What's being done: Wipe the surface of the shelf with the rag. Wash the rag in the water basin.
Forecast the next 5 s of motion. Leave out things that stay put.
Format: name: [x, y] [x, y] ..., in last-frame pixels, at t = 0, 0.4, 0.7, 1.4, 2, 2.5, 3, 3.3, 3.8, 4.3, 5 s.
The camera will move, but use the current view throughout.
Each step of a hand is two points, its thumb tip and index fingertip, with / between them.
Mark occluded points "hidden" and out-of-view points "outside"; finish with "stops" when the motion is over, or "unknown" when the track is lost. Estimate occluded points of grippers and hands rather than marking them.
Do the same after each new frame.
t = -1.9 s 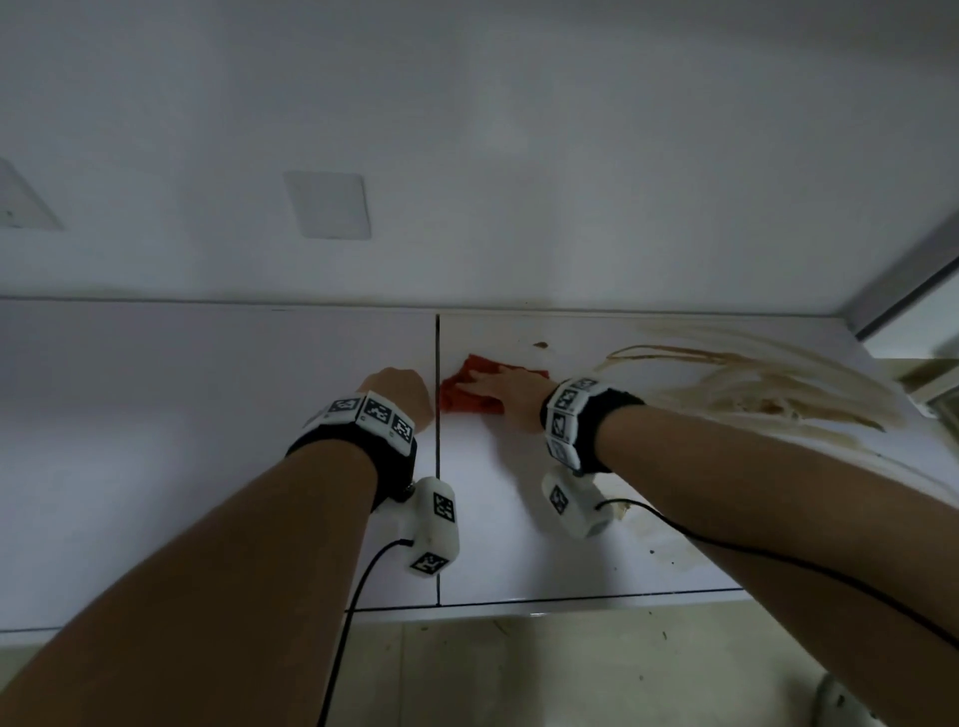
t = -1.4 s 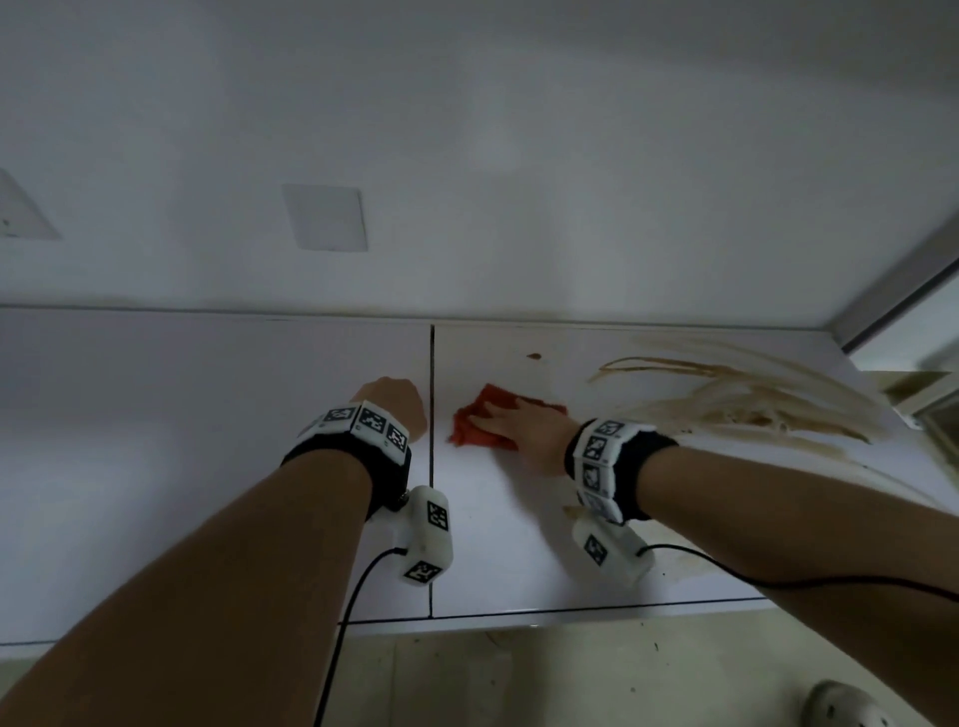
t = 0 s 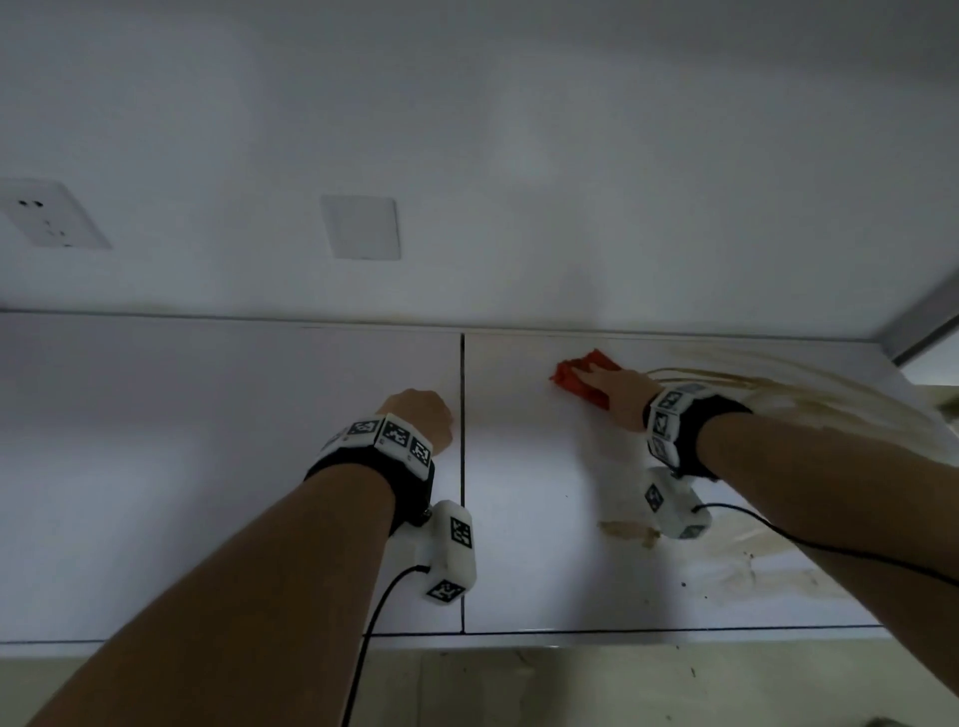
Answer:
red rag: [584, 376] [489, 451] [561, 382] [475, 521] outside hidden hidden hidden outside outside outside
left hand: [430, 422]/[438, 421] [441, 421]/[440, 417] [425, 425]/[435, 418] [386, 482]/[409, 456] outside/[23, 607] unknown
right hand: [589, 389]/[572, 356] [525, 469]/[470, 448] [564, 399]/[540, 366] [470, 547]/[488, 497] outside unknown

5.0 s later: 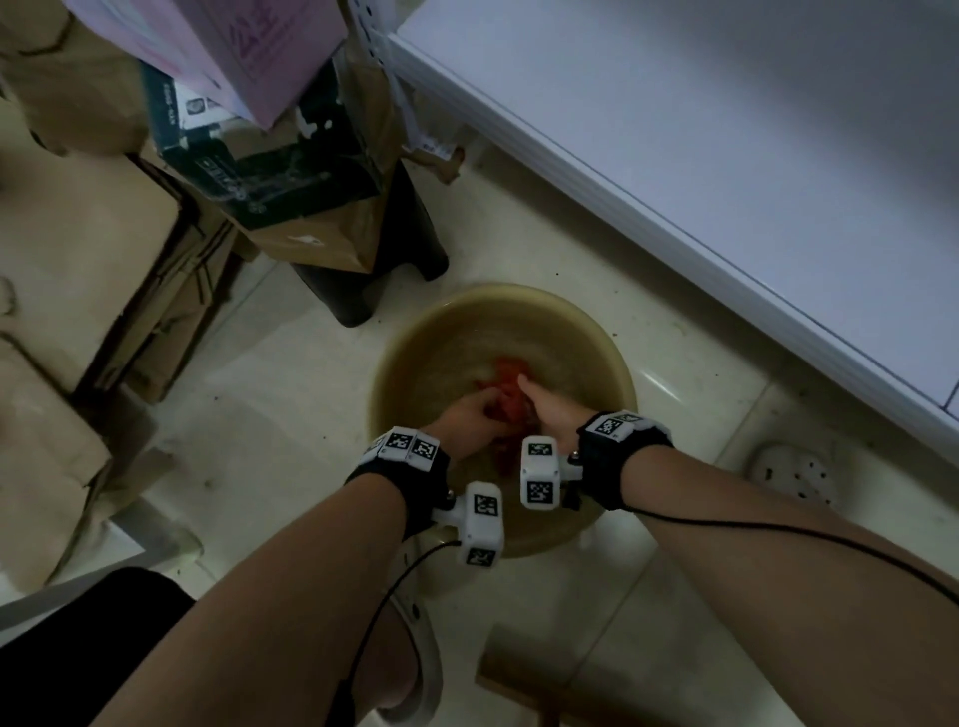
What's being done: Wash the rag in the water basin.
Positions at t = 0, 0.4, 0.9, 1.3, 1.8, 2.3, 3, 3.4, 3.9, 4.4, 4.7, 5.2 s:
red rag: [511, 400] [530, 417] [494, 394] [501, 402] [531, 390] [511, 397] [514, 383] [533, 404] [523, 407] [540, 394] [547, 353] [555, 409]
left hand: [515, 431]/[515, 409] [537, 424]/[541, 408] [451, 375]/[442, 357] [471, 406]/[477, 367] [544, 372]/[548, 378] [486, 367]/[478, 372] [524, 403]/[522, 385] [540, 391]/[543, 390] [488, 422]/[498, 368] [531, 412]/[547, 406] [529, 343]/[561, 325] [507, 412]/[522, 404]
right hand: [514, 379]/[501, 408] [517, 403]/[508, 410] [540, 399]/[521, 375] [537, 402]/[512, 390] [535, 349]/[515, 371] [525, 365]/[515, 391] [521, 364]/[517, 379] [535, 395]/[521, 396] [557, 378]/[559, 389] [552, 346]/[529, 366] [587, 319]/[538, 363] [558, 353]/[522, 389]

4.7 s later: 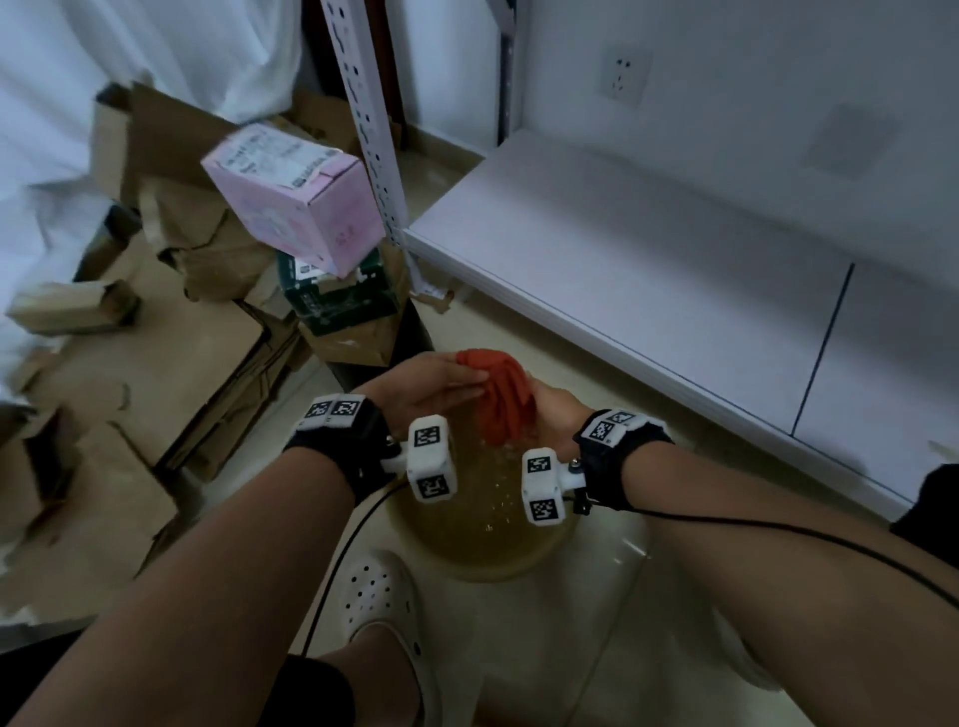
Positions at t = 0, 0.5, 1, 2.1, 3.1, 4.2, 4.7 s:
red rag: [501, 391] [497, 404] [512, 390] [479, 414] [490, 409] [469, 403] [521, 414]
left hand: [486, 378]/[504, 369] [470, 401]/[480, 403] [458, 393]/[480, 365] [459, 427]/[467, 427] [486, 408]/[498, 374] [457, 422]/[463, 422] [469, 429]/[473, 364]
right hand: [525, 373]/[500, 405] [495, 371]/[480, 396] [495, 393]/[504, 410] [479, 430]/[482, 420] [505, 425]/[486, 429] [486, 414]/[478, 405] [541, 429]/[530, 436]

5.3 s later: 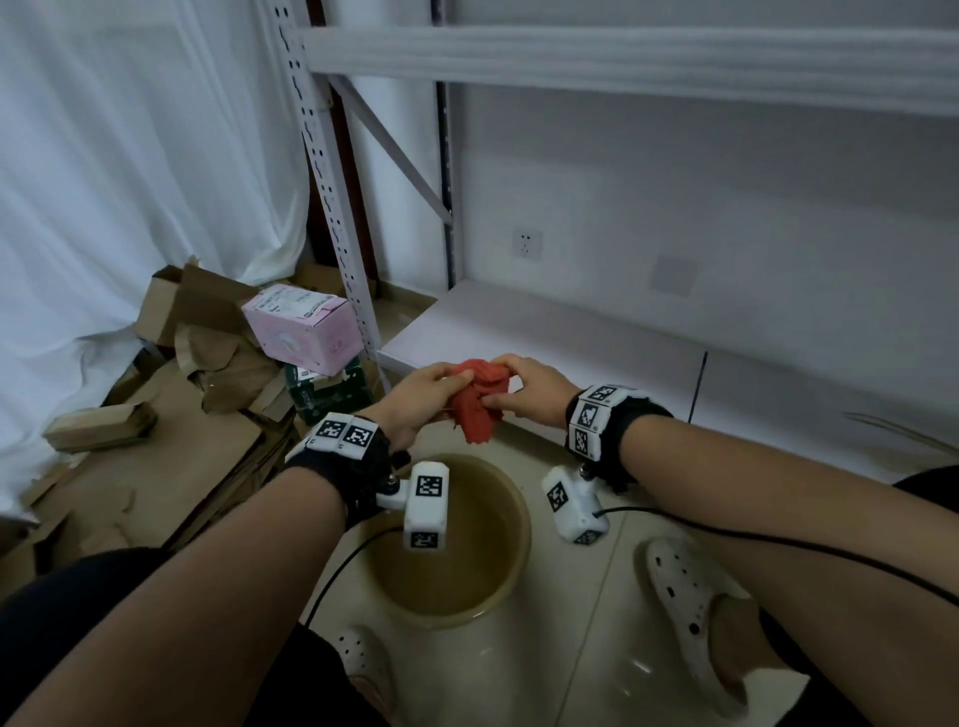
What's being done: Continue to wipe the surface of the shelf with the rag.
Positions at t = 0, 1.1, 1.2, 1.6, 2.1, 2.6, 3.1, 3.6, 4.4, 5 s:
red rag: [477, 396] [726, 323] [752, 329] [867, 341] [848, 358] [911, 418] [882, 510] [793, 502] [827, 524] [860, 538]
left hand: [472, 376]/[476, 375] [736, 218]/[734, 217] [791, 247]/[767, 242] [846, 271]/[830, 265] [853, 303]/[840, 313] [878, 367]/[916, 377] [725, 428]/[737, 436] [698, 446]/[698, 450] [697, 458]/[693, 459] [698, 462]/[695, 468]
right hand: [482, 403]/[486, 371] [796, 294]/[778, 298] [837, 293]/[821, 300] [958, 302]/outside [902, 333]/[892, 362] [936, 407]/[917, 397] [892, 490]/[904, 480] [784, 505]/[772, 483] [809, 539]/[787, 501] [839, 548]/[817, 506]

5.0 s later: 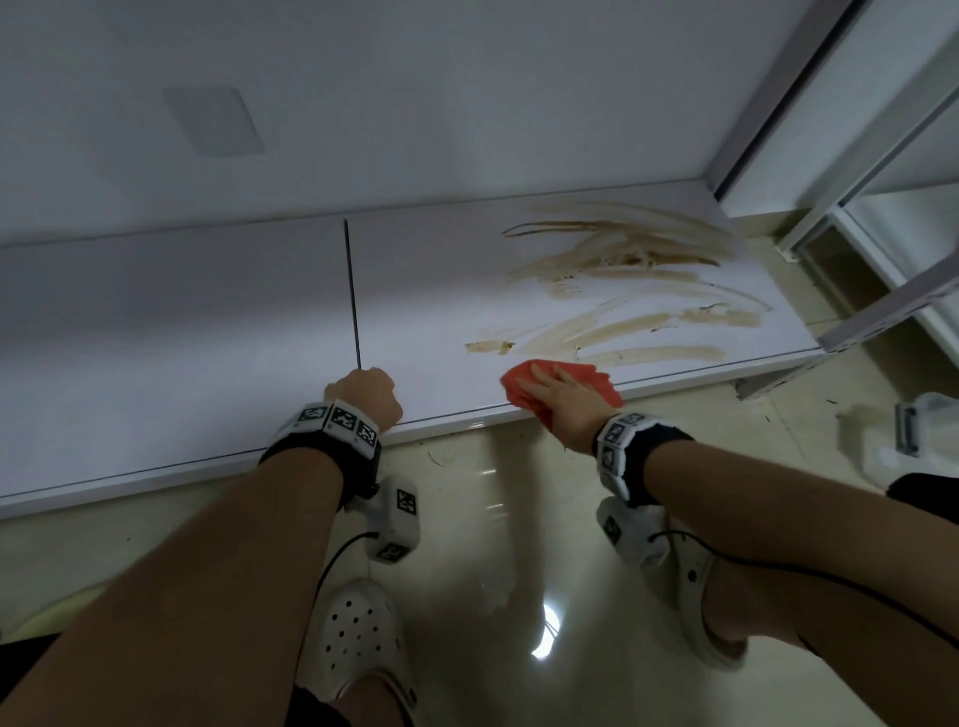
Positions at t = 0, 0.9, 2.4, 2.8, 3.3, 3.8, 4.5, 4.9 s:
red rag: [557, 390] [484, 389] [501, 347] [470, 379] [478, 356] [532, 336] [527, 341] [470, 368]
left hand: [378, 404]/[380, 409] [384, 407]/[379, 413] [387, 394]/[382, 401] [389, 392]/[384, 400] [389, 391]/[382, 404] [387, 388]/[380, 397] [382, 390]/[376, 400] [389, 385]/[382, 394]
right hand: [545, 412]/[513, 374] [479, 415]/[438, 391] [492, 353]/[458, 326] [478, 392]/[449, 363] [482, 345]/[475, 313] [510, 360]/[503, 324] [501, 368]/[493, 335] [459, 396]/[432, 372]

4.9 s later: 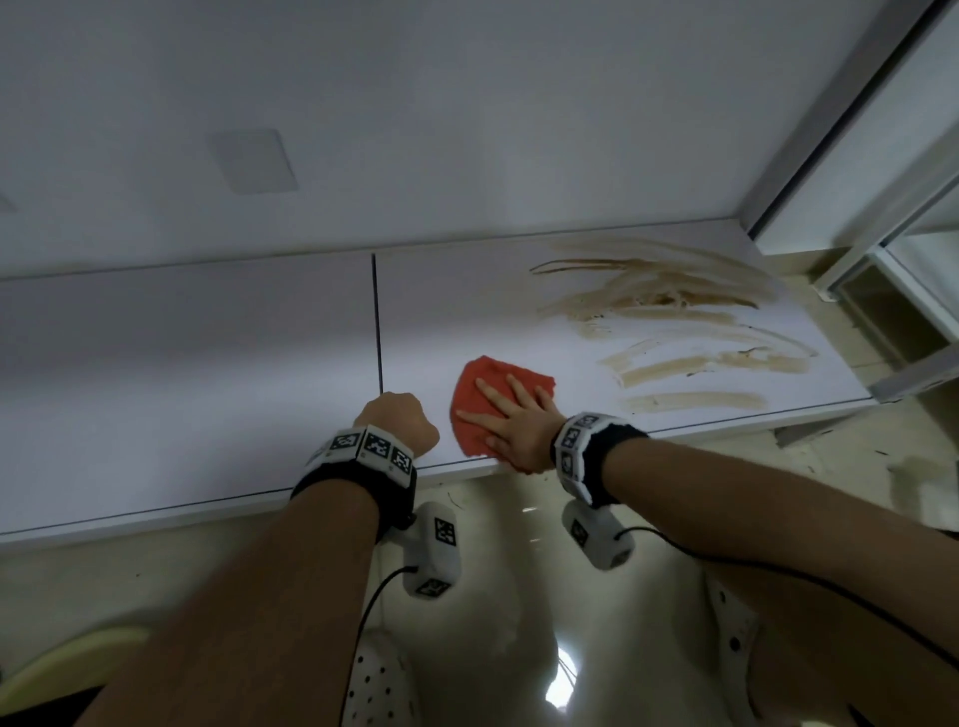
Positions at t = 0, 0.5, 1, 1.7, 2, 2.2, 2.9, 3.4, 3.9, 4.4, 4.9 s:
red rag: [499, 409] [559, 424] [571, 379] [483, 331] [499, 363] [439, 388] [364, 398] [448, 387] [317, 398] [425, 424] [463, 414]
left hand: [415, 426]/[408, 436] [431, 412]/[432, 421] [422, 402]/[435, 402] [354, 372]/[371, 369] [346, 372]/[361, 367] [319, 383]/[335, 383] [253, 402]/[275, 388] [243, 418]/[266, 406] [210, 412]/[235, 393] [282, 412]/[304, 394] [378, 405]/[393, 382]
right hand: [487, 439]/[459, 412] [546, 462]/[520, 424] [551, 405]/[526, 371] [464, 348]/[446, 324] [477, 388]/[456, 356] [419, 412]/[396, 391] [352, 432]/[320, 413] [460, 412]/[426, 379] [316, 427]/[290, 394] [445, 464]/[404, 425] [462, 449]/[431, 416]

